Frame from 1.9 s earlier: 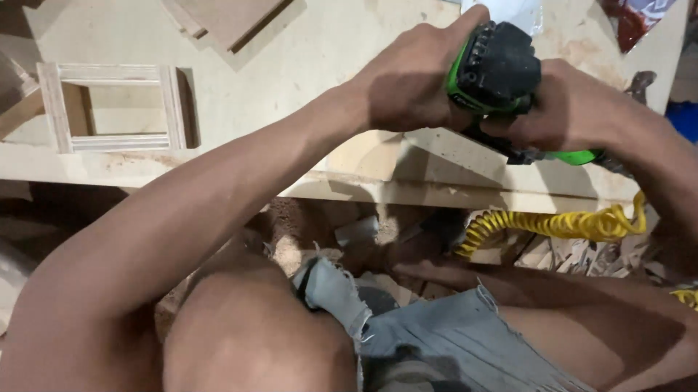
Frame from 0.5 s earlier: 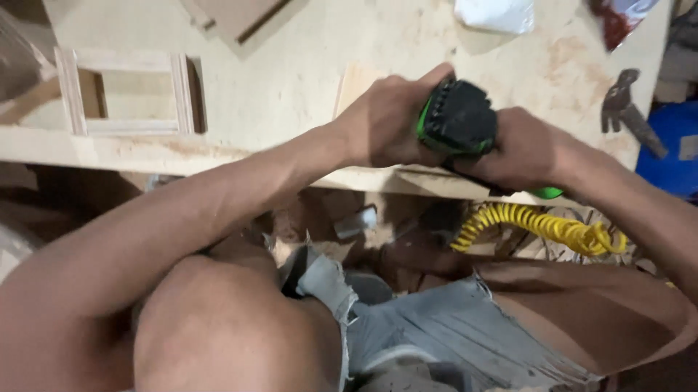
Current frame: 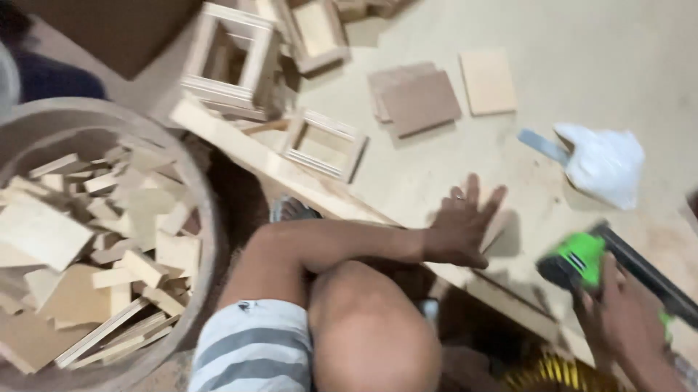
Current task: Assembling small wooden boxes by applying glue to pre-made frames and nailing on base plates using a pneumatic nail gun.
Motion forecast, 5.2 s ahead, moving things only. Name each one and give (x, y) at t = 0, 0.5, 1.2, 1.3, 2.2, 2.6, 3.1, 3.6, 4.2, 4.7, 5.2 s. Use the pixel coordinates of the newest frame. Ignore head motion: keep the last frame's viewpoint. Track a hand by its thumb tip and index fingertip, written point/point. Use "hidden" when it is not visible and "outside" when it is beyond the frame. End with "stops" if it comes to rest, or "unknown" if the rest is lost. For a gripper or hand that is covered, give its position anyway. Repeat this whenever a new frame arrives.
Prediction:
green pneumatic nail gun: (605, 278) (617, 275) (627, 255) stops
white plastic glue bag: (603, 163) (603, 163) (603, 163) (684, 131) (570, 174) (486, 211) (476, 219) (505, 221) (492, 232) (500, 207) (485, 232)
small plywood box with pale base: (489, 226) outside (405, 48) stops
plywood box frame: (229, 54) (229, 54) (232, 49) (232, 47) (436, 187) (429, 175) (430, 179) (412, 171) (410, 190) (422, 220) (411, 209)
left hand: (480, 265)/(500, 185) (406, 23)/outside (262, 92)/(180, 35) (263, 86)/(196, 44) (426, 224)/(420, 157) (413, 210)/(411, 136) (416, 221)/(419, 131) (390, 217)/(384, 90) (382, 225)/(407, 104) (393, 233)/(460, 128) (382, 226)/(446, 114)
right hand: (580, 290)/(606, 256) (581, 298)/(630, 259) (550, 151)/(602, 103) (541, 147)/(586, 109) (541, 193)/(533, 172) (451, 226)/(463, 209) (444, 230)/(468, 227) (482, 243)/(492, 223) (485, 243)/(487, 234) (476, 223)/(492, 204) (488, 249)/(487, 238)

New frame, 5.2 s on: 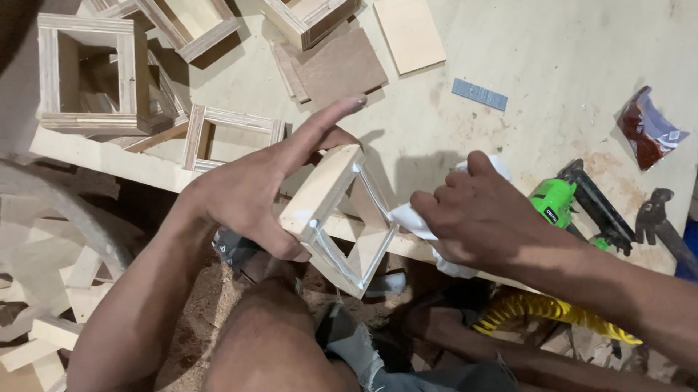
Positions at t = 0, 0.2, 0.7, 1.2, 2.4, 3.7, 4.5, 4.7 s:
white plastic glue bag: (431, 226) (441, 235) (424, 238) (465, 197) (543, 140) stops
plywood box frame: (340, 221) (340, 209) (371, 221) (365, 221) (413, 187) (388, 202) stops
brown wooden base plate: (342, 70) (342, 70) (342, 70) (342, 70) (414, 181) (389, 197) stops
left hand: (307, 255)/(356, 101) (309, 255)/(340, 94) (352, 276)/(411, 122) (337, 267)/(374, 126) (389, 222)/(422, 144) (368, 231)/(392, 167) stops
right hand: (440, 233)/(438, 221) (445, 237)/(443, 224) (419, 246)/(440, 235) (452, 185)/(482, 182) (423, 233)/(443, 130) (389, 233)/(416, 171) stops

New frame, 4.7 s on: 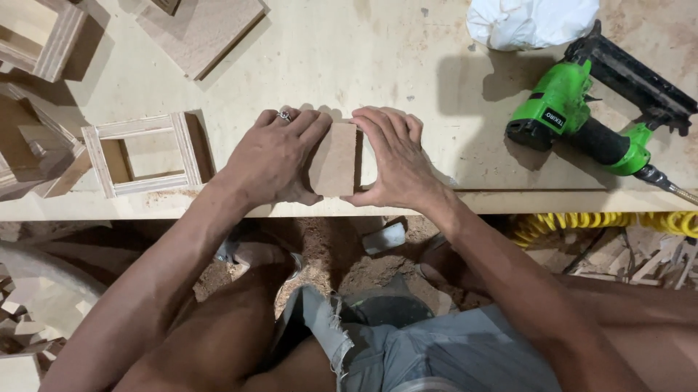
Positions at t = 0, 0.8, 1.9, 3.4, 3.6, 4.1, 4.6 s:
green pneumatic nail gun: (589, 114) (589, 114) (572, 109) (399, 123) (387, 162) (388, 163) (388, 182)
brown wooden base plate: (332, 159) (330, 161) (324, 164) (320, 167) (320, 168) (321, 170) (324, 164)
right hand: (348, 197)/(351, 120) (347, 201)/(350, 122) (562, 155)/(601, 90) (423, 169)/(430, 160) (420, 210)/(434, 201) (416, 200)/(439, 197) (419, 224)/(427, 221)

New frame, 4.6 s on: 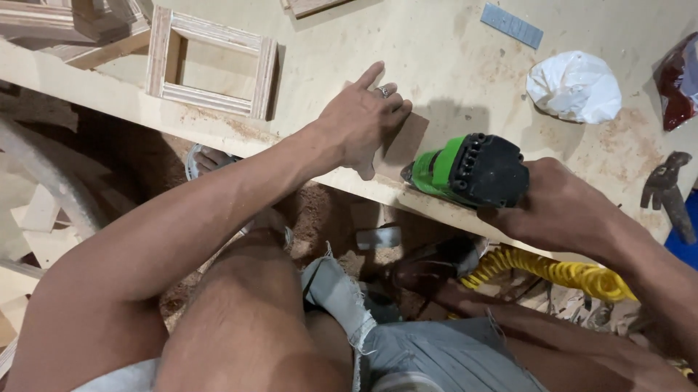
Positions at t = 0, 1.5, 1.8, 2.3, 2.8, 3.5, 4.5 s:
green pneumatic nail gun: (474, 174) (558, 157) (535, 128) (521, 117) (505, 143) (489, 159) (561, 174)
plywood box frame: (399, 147) (404, 140) (404, 141) (406, 140) (404, 141) (410, 133) (418, 66)
brown wooden base plate: (399, 143) (404, 138) (404, 139) (406, 138) (405, 139) (410, 130) (418, 58)
left hand: (379, 180)/(414, 107) (381, 173)/(417, 113) (384, 170)/(412, 117) (386, 166)/(420, 120) (389, 163)/(417, 120) (389, 169)/(410, 125) (447, 108)/(401, 39)
right hand: (490, 218)/(500, 216) (540, 201)/(552, 205) (529, 176)/(538, 173) (514, 162)/(498, 139) (500, 185)/(487, 165) (486, 208)/(491, 193) (545, 212)/(553, 208)

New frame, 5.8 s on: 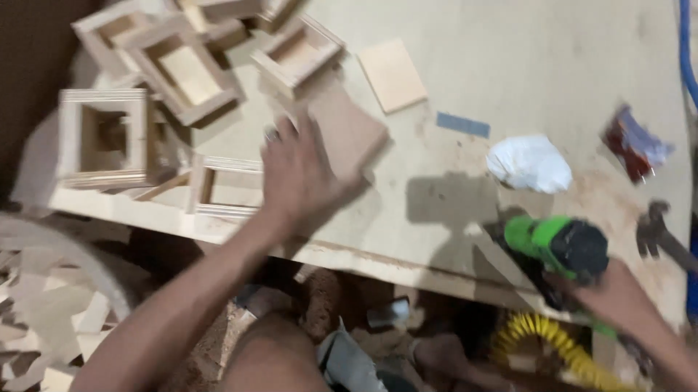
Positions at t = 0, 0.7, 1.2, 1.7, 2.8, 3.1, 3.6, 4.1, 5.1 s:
green pneumatic nail gun: (558, 253) (484, 214) (476, 227) (472, 258) (551, 241) (547, 247) (526, 196) (520, 198) (532, 231)
plywood box frame: (340, 136) (398, 256) (398, 256) (398, 256) (443, 227) (439, 220) (435, 229) (435, 229) (446, 217)
brown wooden base plate: (340, 128) (398, 256) (398, 256) (398, 256) (444, 223) (437, 217) (435, 229) (435, 229) (449, 216)
left hand: (377, 164)/(309, 115) (465, 255)/(481, 202) (460, 259)/(474, 224) (457, 288)/(468, 251) (429, 244)/(420, 201) (419, 267)/(423, 204) (515, 238)/(534, 142) (515, 219)/(517, 176) (475, 263)/(480, 164)
right hand: (548, 278)/(555, 269) (481, 245)/(499, 246) (486, 257)/(498, 257) (486, 280)/(496, 282) (554, 277)/(555, 258) (541, 278)/(542, 257) (523, 229)/(524, 206) (519, 227)/(521, 219) (553, 262)/(562, 258)

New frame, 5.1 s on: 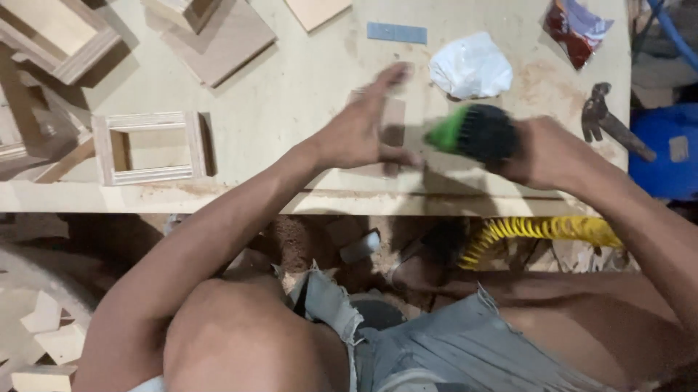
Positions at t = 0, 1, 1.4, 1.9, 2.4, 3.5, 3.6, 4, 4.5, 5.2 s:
green pneumatic nail gun: (480, 136) (533, 148) stops
white plastic glue bag: (471, 66) (471, 66) (446, 67) (392, 109) (360, 172) (335, 173) (336, 171) (346, 162) (341, 192) (342, 211)
plywood box frame: (382, 133) outside outside outside outside hidden hidden hidden hidden hidden
brown wooden base plate: (382, 131) outside outside outside outside hidden hidden hidden hidden hidden
plywood box frame: (149, 148) (149, 148) (149, 148) (195, 138) (274, 133) (273, 136) (271, 136) (258, 140) (258, 152) (205, 151)
left hand: (418, 176)/(410, 67) outside (204, 194)/(111, 120) (219, 192)/(124, 125) (288, 172)/(219, 108) (276, 186)/(232, 90) (276, 183)/(225, 85) (276, 189)/(193, 69) (240, 181)/(209, 48) (170, 100)/(257, 50)
right hand: (502, 162)/(510, 157) (516, 125)/(539, 57) (442, 91)/(443, 41) (372, 114)/(391, 70) (346, 162)/(347, 146) (338, 169)/(357, 158) (348, 166)/(360, 155) (358, 161)/(366, 144) (380, 183)/(369, 182) (383, 205)/(363, 181)

